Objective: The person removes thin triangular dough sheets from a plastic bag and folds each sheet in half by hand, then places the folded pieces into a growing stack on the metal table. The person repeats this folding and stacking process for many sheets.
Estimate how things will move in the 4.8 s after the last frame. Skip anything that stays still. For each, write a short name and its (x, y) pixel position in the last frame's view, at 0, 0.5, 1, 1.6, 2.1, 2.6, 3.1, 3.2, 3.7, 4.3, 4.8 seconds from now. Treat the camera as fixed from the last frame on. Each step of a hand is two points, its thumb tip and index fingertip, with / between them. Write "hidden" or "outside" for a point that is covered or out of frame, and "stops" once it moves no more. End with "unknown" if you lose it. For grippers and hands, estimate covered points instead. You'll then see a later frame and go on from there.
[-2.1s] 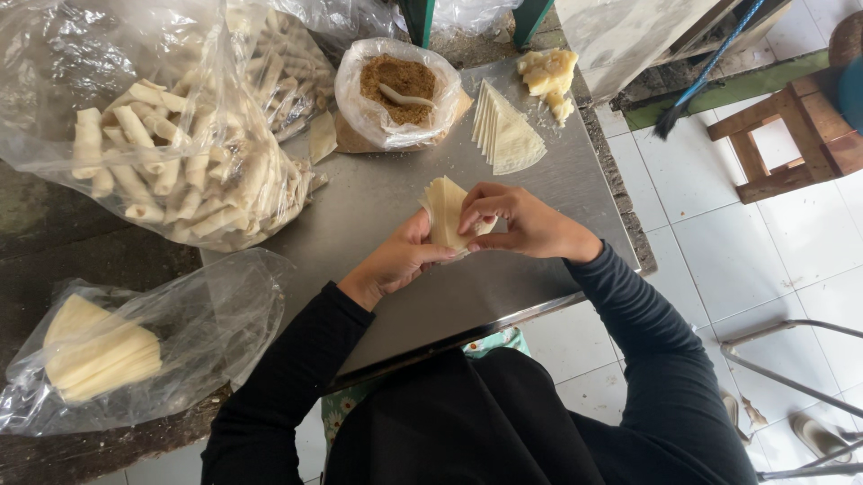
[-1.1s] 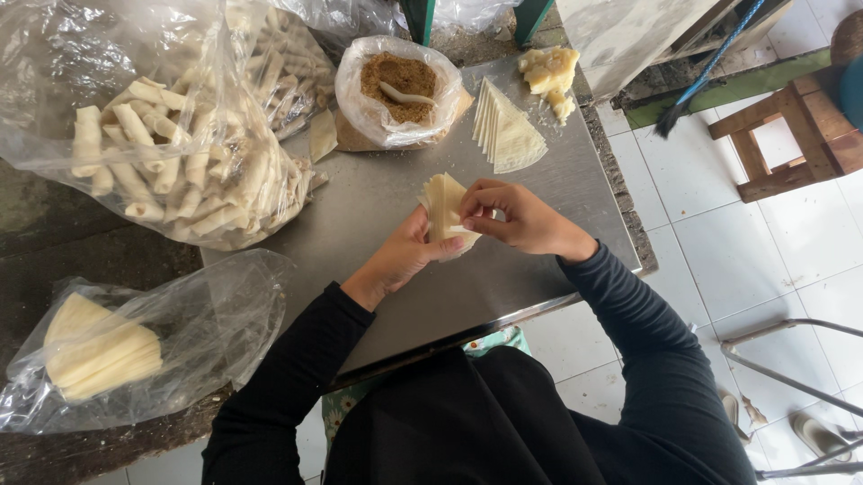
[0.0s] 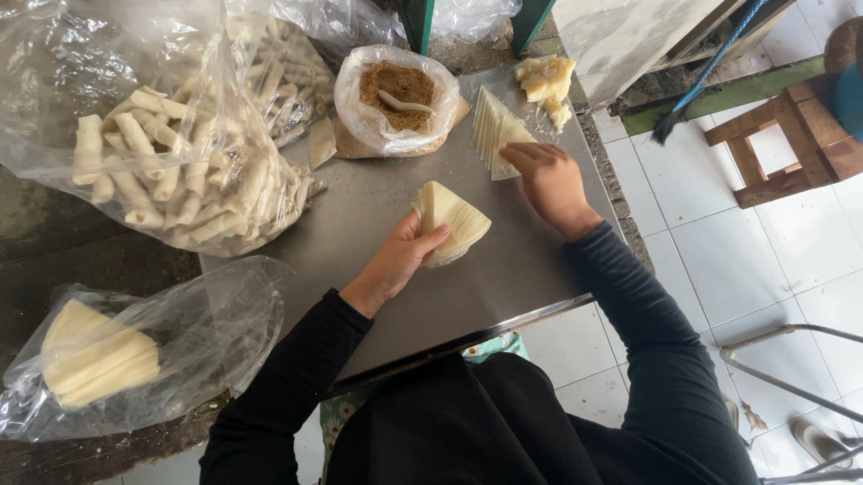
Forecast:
thin triangular dough sheet: hidden hidden hidden (453, 212) (479, 192) (547, 132) (513, 147) (513, 147) (518, 156) stops
left hand: (445, 225)/(454, 211) (445, 228)/(453, 211) (446, 245)/(454, 211) (453, 251)/(455, 214) (451, 258)/(458, 209) (452, 260)/(459, 211) (452, 259)/(459, 213) (452, 260)/(459, 212) (453, 253)/(458, 212) (462, 265)/(466, 220) (458, 247)/(464, 218)
right hand: (524, 164)/(504, 150) (525, 176)/(505, 163) (481, 229)/(471, 199) (466, 251)/(458, 239) (493, 178)/(486, 175) (546, 134)/(539, 122) (528, 175)/(511, 159) (526, 175)/(509, 161) (482, 238)/(472, 210) (476, 254)/(463, 240) (478, 228)/(470, 220)

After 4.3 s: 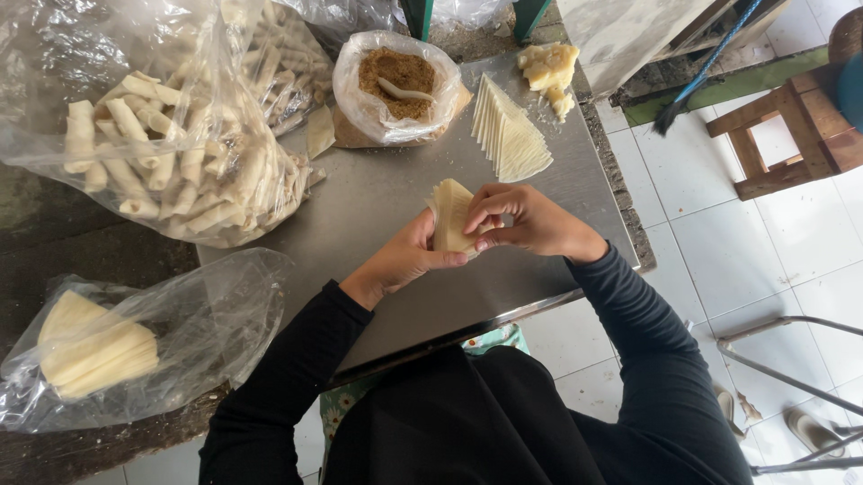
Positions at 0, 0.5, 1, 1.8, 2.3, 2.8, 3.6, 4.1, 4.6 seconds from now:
thin triangular dough sheet: (458, 212) (466, 219) (516, 152) (518, 148) (524, 155) (524, 155) hidden hidden hidden
thin triangular dough sheet: hidden hidden hidden hidden (458, 209) (458, 210) (523, 152) (523, 156) (525, 159)
left hand: (462, 258)/(466, 213) (458, 240)/(464, 211) (458, 238)/(462, 211) (457, 238)/(461, 210) (457, 258)/(462, 212) (456, 241)/(460, 212) stops
right hand: (477, 247)/(464, 233) (478, 221)/(471, 214) (540, 160)/(520, 146) (528, 178)/(513, 166) (475, 246)/(467, 235) (474, 236)/(469, 228) (533, 177)/(518, 167) (529, 187)/(516, 176) (512, 210)/(505, 182)

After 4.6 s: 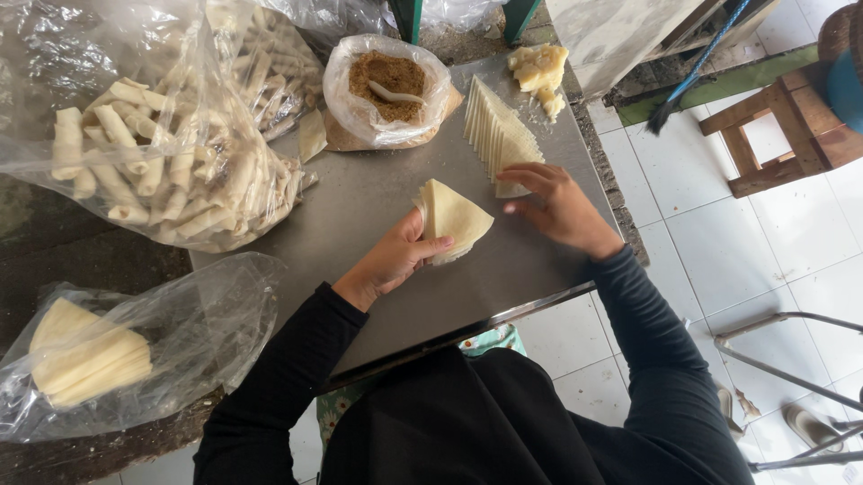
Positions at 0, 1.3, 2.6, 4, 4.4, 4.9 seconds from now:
thin triangular dough sheet: hidden (454, 213) (515, 164) (520, 162) (526, 167) (526, 167)
left hand: (449, 242)/(454, 209) (456, 254)/(456, 214) (446, 230)/(454, 211) (445, 231)/(453, 212) (447, 244)/(456, 211) (454, 261)/(459, 216)
right hand: (507, 209)/(499, 181) (470, 241)/(468, 239) (528, 173)/(513, 159) (526, 190)/(512, 173) (485, 229)/(481, 197) (471, 248)/(464, 239)

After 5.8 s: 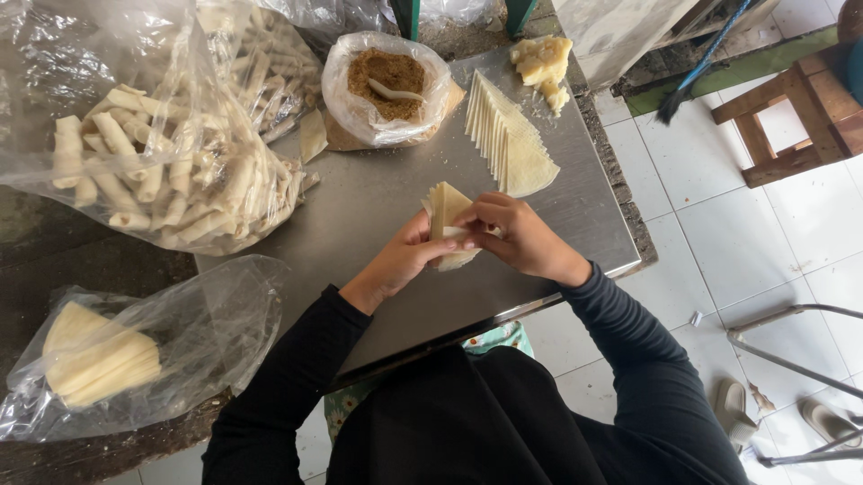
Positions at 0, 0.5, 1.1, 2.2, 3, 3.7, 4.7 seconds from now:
thin triangular dough sheet: (457, 214) (532, 158) (528, 166) (535, 172) hidden hidden hidden
thin triangular dough sheet: hidden hidden hidden (460, 216) (535, 168) (530, 171) (540, 180)
right hand: (469, 240)/(461, 222) (552, 157)/(533, 141) (542, 197)/(522, 178) (474, 232)/(473, 232) (564, 164)/(544, 150) (537, 196)/(521, 180) (473, 251)/(467, 239)

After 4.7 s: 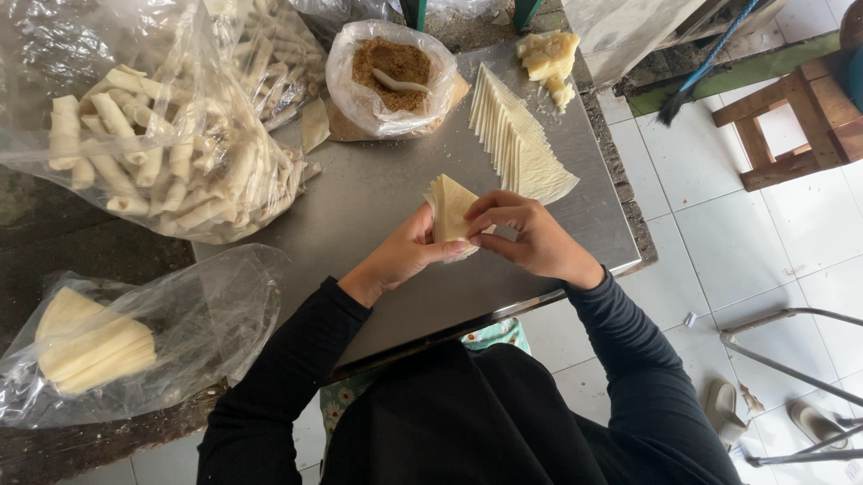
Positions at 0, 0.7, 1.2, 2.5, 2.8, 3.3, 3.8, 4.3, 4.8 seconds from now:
thin triangular dough sheet: (460, 207) (566, 142) (544, 175) (546, 179) (546, 179) (546, 179) (546, 179) hidden hidden
thin triangular dough sheet: hidden hidden hidden (464, 208) (464, 207) (455, 204) (457, 204) (531, 180) (541, 185)
right hand: (474, 246)/(468, 233) (580, 136)/(572, 128) (561, 203)/(541, 189) (481, 245)/(475, 235) (478, 239)/(478, 233) (463, 248)/(463, 233) (470, 228)/(469, 225) (557, 171)/(551, 159) (566, 197)/(545, 179)

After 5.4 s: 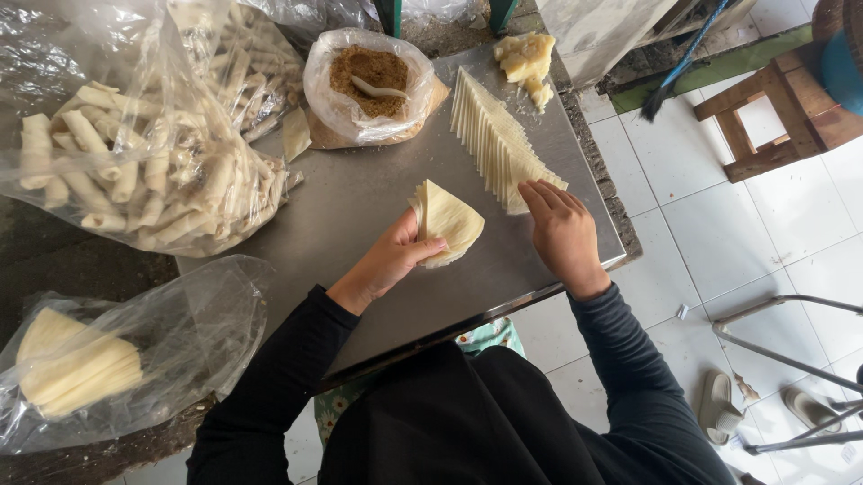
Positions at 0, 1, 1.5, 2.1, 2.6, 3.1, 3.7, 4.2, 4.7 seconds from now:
thin triangular dough sheet: hidden (499, 194) (532, 182) (535, 189) (535, 189) (535, 189) hidden hidden hidden
thin triangular dough sheet: hidden hidden hidden hidden (451, 211) (567, 163) (536, 190) stops
left hand: (442, 241)/(448, 206) (446, 240)/(451, 212) (442, 236)/(447, 206) (442, 245)/(447, 205) (446, 262)/(451, 208) (442, 263)/(451, 209) (443, 262)/(450, 207) (448, 259)/(454, 209) (450, 251)/(453, 213)
right hand: (538, 203)/(524, 185) (530, 181)/(524, 176) (545, 199)/(526, 187) (505, 243)/(508, 206) (465, 248)/(459, 239) (574, 166)/(565, 158) (543, 222)/(524, 211) (478, 265)/(477, 237) (464, 248)/(459, 241)

